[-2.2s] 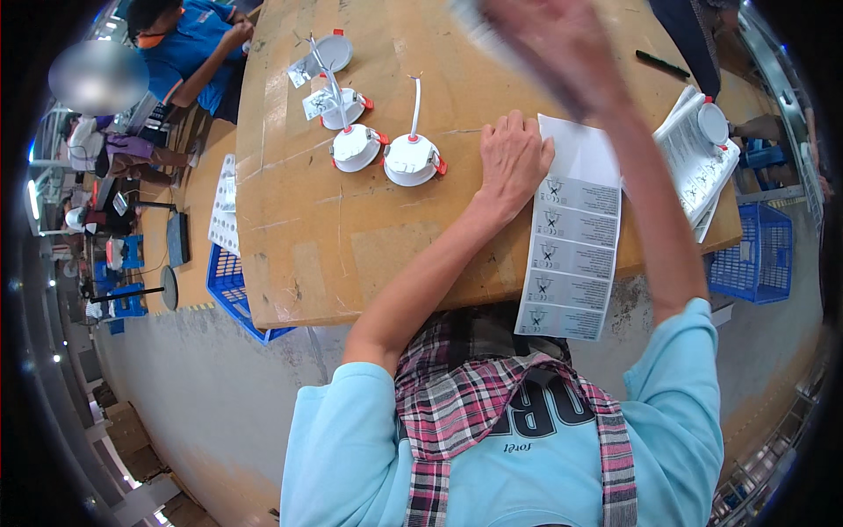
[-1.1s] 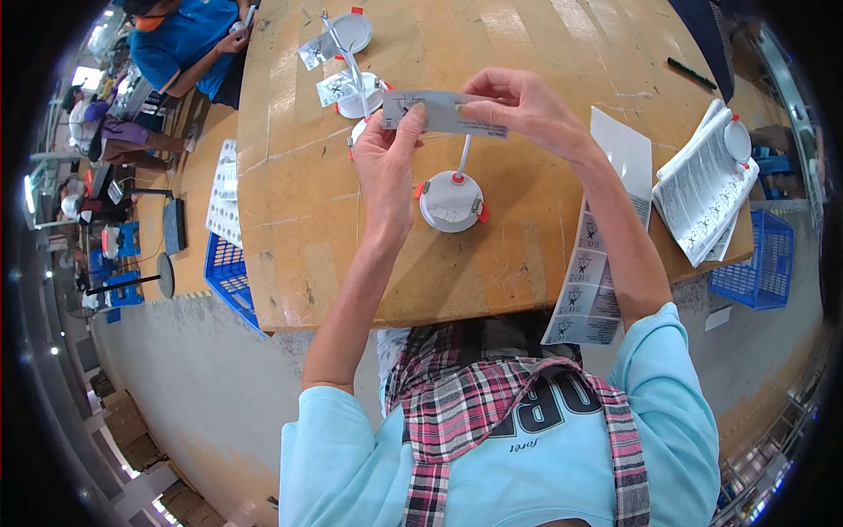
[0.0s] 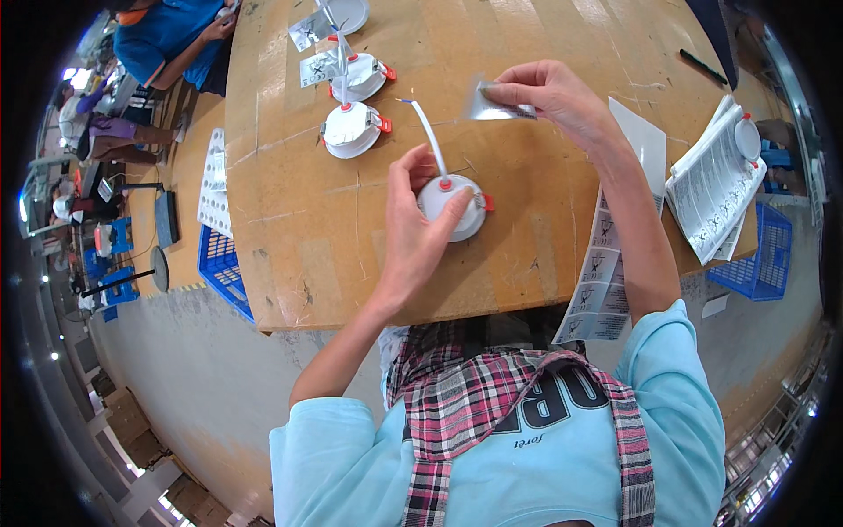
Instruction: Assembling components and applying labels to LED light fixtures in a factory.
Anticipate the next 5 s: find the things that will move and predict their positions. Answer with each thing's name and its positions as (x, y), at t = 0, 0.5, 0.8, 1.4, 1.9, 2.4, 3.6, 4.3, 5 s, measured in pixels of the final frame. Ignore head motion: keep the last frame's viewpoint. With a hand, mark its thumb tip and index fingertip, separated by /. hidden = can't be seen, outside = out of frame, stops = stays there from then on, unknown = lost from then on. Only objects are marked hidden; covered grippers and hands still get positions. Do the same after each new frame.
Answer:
white round LED downlight with cable and red clips: (452, 207) (464, 209) (464, 209) (464, 209) (464, 209) (464, 209) (472, 200) (447, 204) (440, 206)
silver printed label: (498, 103) (450, 133) (438, 131) (439, 131) (440, 127) (441, 123) (464, 119) (456, 121) (451, 122)
left hand: (460, 184)/(424, 148) (419, 128)/(419, 127) (403, 129)/(407, 133) (402, 126)/(416, 128) (402, 124)/(415, 124) (403, 120)/(417, 119) (437, 104)/(452, 107) (438, 106)/(443, 105) (421, 101)/(433, 97)
right hand: (489, 95)/(492, 103) (469, 119)/(470, 120) (457, 113)/(455, 101) (456, 110)/(454, 92) (460, 106)/(458, 87) (461, 102)/(459, 83) (464, 87)/(468, 97) (466, 98)/(467, 103) (474, 114)/(468, 102)

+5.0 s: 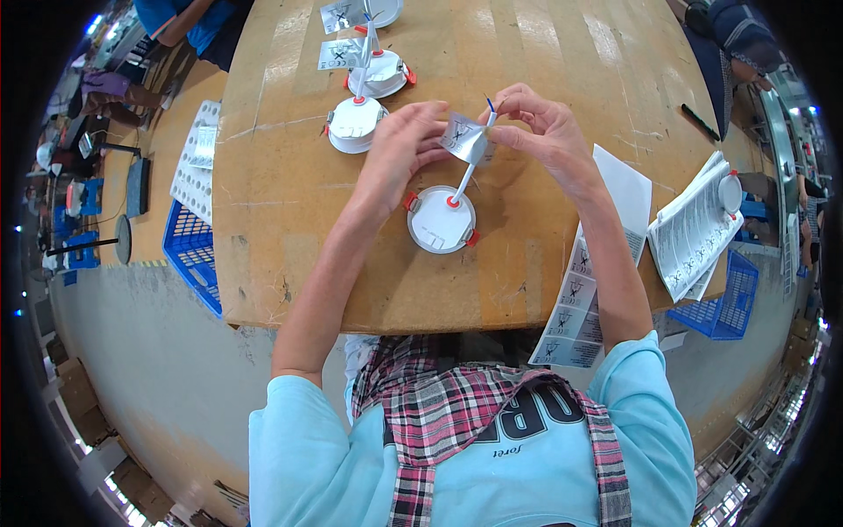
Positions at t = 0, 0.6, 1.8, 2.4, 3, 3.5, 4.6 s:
white round LED downlight with cable and red clips: (441, 219) (442, 219) (447, 195) (443, 181) (446, 185) (448, 193) (454, 198)
silver printed label: (466, 138) (461, 142) (473, 116) (474, 102) (471, 104) (474, 118) (473, 109)
left hand: (440, 112)/(449, 109) (475, 124)/(501, 130) (461, 100)/(475, 102) (461, 97)/(473, 93) (453, 98)/(466, 90) (438, 87)/(467, 79) (469, 161)/(471, 155)
right hand: (493, 135)/(488, 122) (497, 153)/(496, 136) (503, 111)/(507, 106) (494, 107)/(506, 96) (494, 117)/(502, 95) (502, 113)/(511, 109) (497, 150)/(497, 95)

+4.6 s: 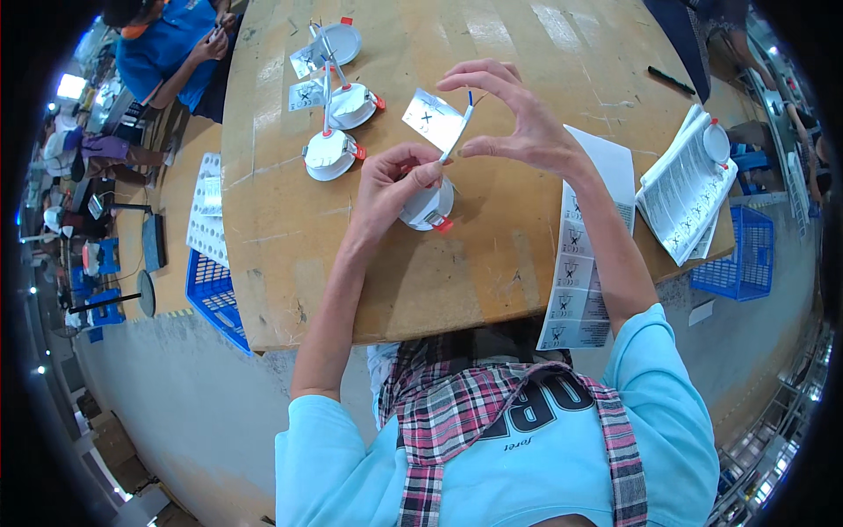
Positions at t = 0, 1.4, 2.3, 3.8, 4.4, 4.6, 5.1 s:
silver printed label: (435, 120) (445, 140) (441, 136) (447, 130) (462, 135) (462, 135) (447, 143)
left hand: (440, 168)/(443, 163) (403, 148)/(407, 137) (419, 123)/(422, 126) (428, 121)/(439, 124) (449, 123)/(455, 128) (449, 124)/(453, 131) (462, 123)/(479, 113)
right hand: (461, 153)/(451, 102) (468, 144)/(473, 144) (470, 137)/(472, 139) (480, 120)/(490, 130) (464, 121)/(472, 126) (463, 123)/(474, 128) (462, 134)/(463, 130)

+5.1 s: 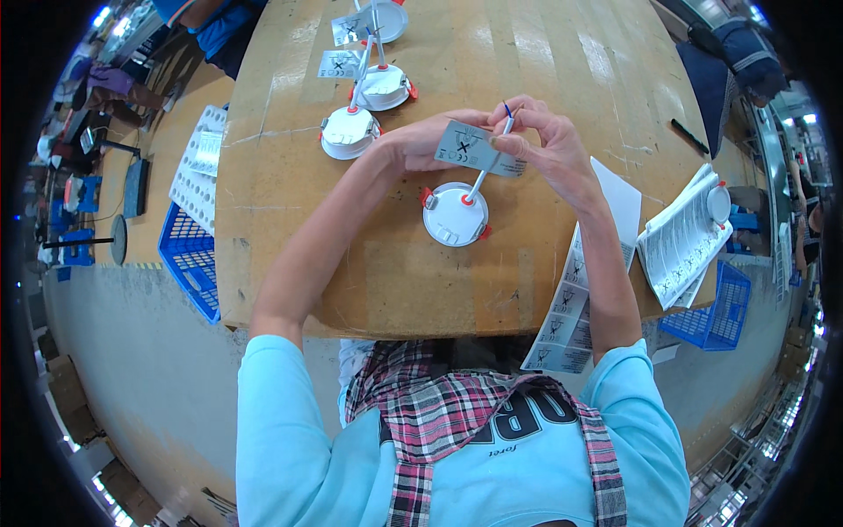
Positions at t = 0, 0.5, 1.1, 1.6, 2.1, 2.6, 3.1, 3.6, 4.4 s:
white round LED downlight with cable and red clips: (454, 215) (456, 208) (459, 202) stops
silver printed label: (474, 148) (470, 140) (475, 126) (478, 122) (479, 120) (480, 119) (480, 117) (478, 120) (471, 123)
left hand: (493, 131)/(508, 125) (485, 136)/(500, 131) (459, 120)/(465, 121) (456, 114)/(463, 118) (460, 114)/(467, 116) (463, 115)/(472, 114) (461, 115)/(471, 110) (451, 97)/(470, 110) (456, 110)/(455, 113)
right hand: (495, 143)/(495, 139) (497, 144)/(499, 136) (501, 122)/(499, 123) (504, 115)/(497, 114) (504, 114)/(498, 113) (505, 115)/(500, 114) (505, 115)/(500, 114) (504, 116)/(505, 102) (490, 123)/(486, 133)

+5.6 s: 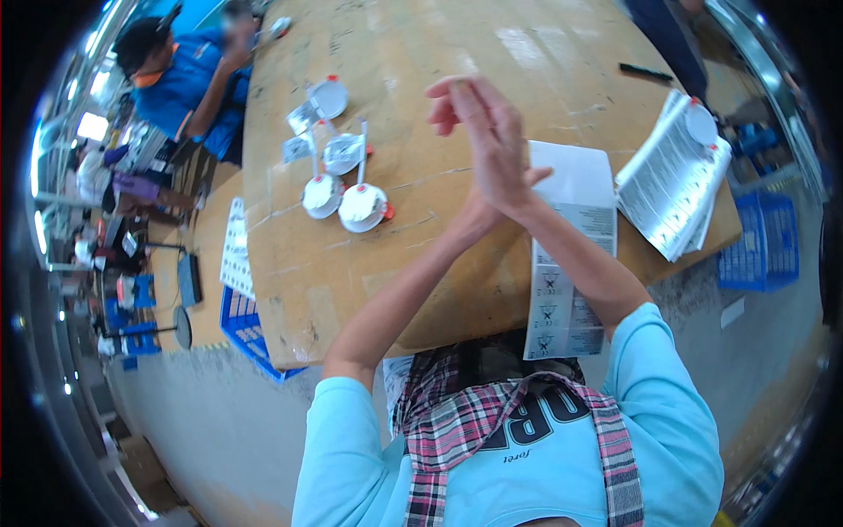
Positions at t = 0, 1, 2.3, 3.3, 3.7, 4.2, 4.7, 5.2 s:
white round LED downlight with cable and red clips: (328, 99) (328, 99) (328, 99) (328, 99) (328, 99) (328, 99) (333, 102) (448, 182)
silver printed label: hidden (482, 201) (466, 197) (473, 191) (553, 103) (529, 105) (500, 111) (518, 97)
long backing sheet of silver labels: (569, 250) (497, 239) (481, 227) (484, 229) (484, 215) (559, 233) stops
left hand: (541, 171)/(519, 142) (437, 168)/(443, 177) (437, 167)/(434, 159) (438, 165)/(437, 158) (430, 162)/(414, 134) (432, 108)/(420, 92) (362, 84)/(343, 70) (447, 206)/(441, 182)
right hand: (461, 86)/(436, 93) (460, 155)/(459, 156) (456, 192)/(463, 180) (460, 187)/(465, 179) (580, 79)/(570, 74) (526, 73)/(516, 76) (505, 77)/(495, 87) (520, 66)/(514, 69)

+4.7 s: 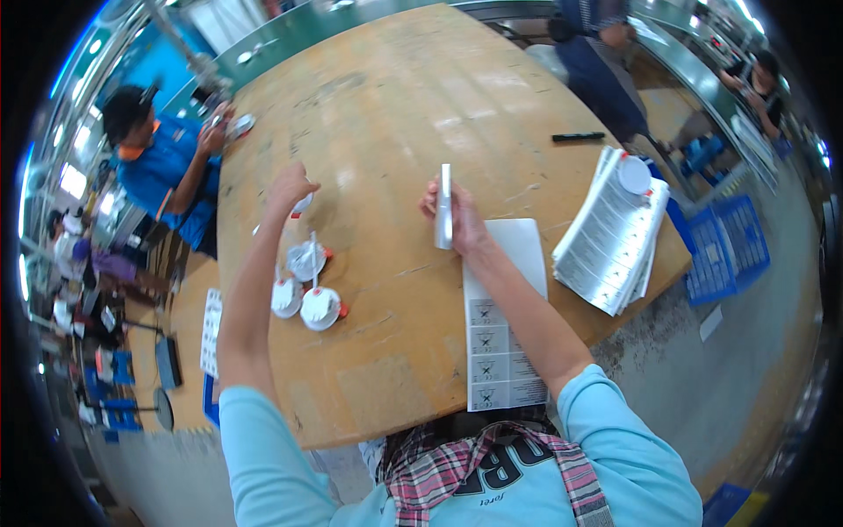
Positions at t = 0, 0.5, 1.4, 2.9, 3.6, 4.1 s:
white round LED downlight with cable and red clips: (300, 202) (401, 281) (382, 316) stops
silver printed label: (445, 206) (460, 191) (395, 219) (392, 257) (402, 256) (404, 252)
left hand: (325, 184)/(308, 168) (405, 298)/(398, 279) (379, 260)/(368, 254) (328, 278)/(358, 258) (380, 261)/(382, 254) (383, 260)/(386, 255)
right hand: (448, 172)/(440, 183) (460, 160)/(455, 164) (404, 220)/(404, 217) (404, 240)/(407, 243) (415, 243)/(424, 241) (417, 238)/(425, 234)

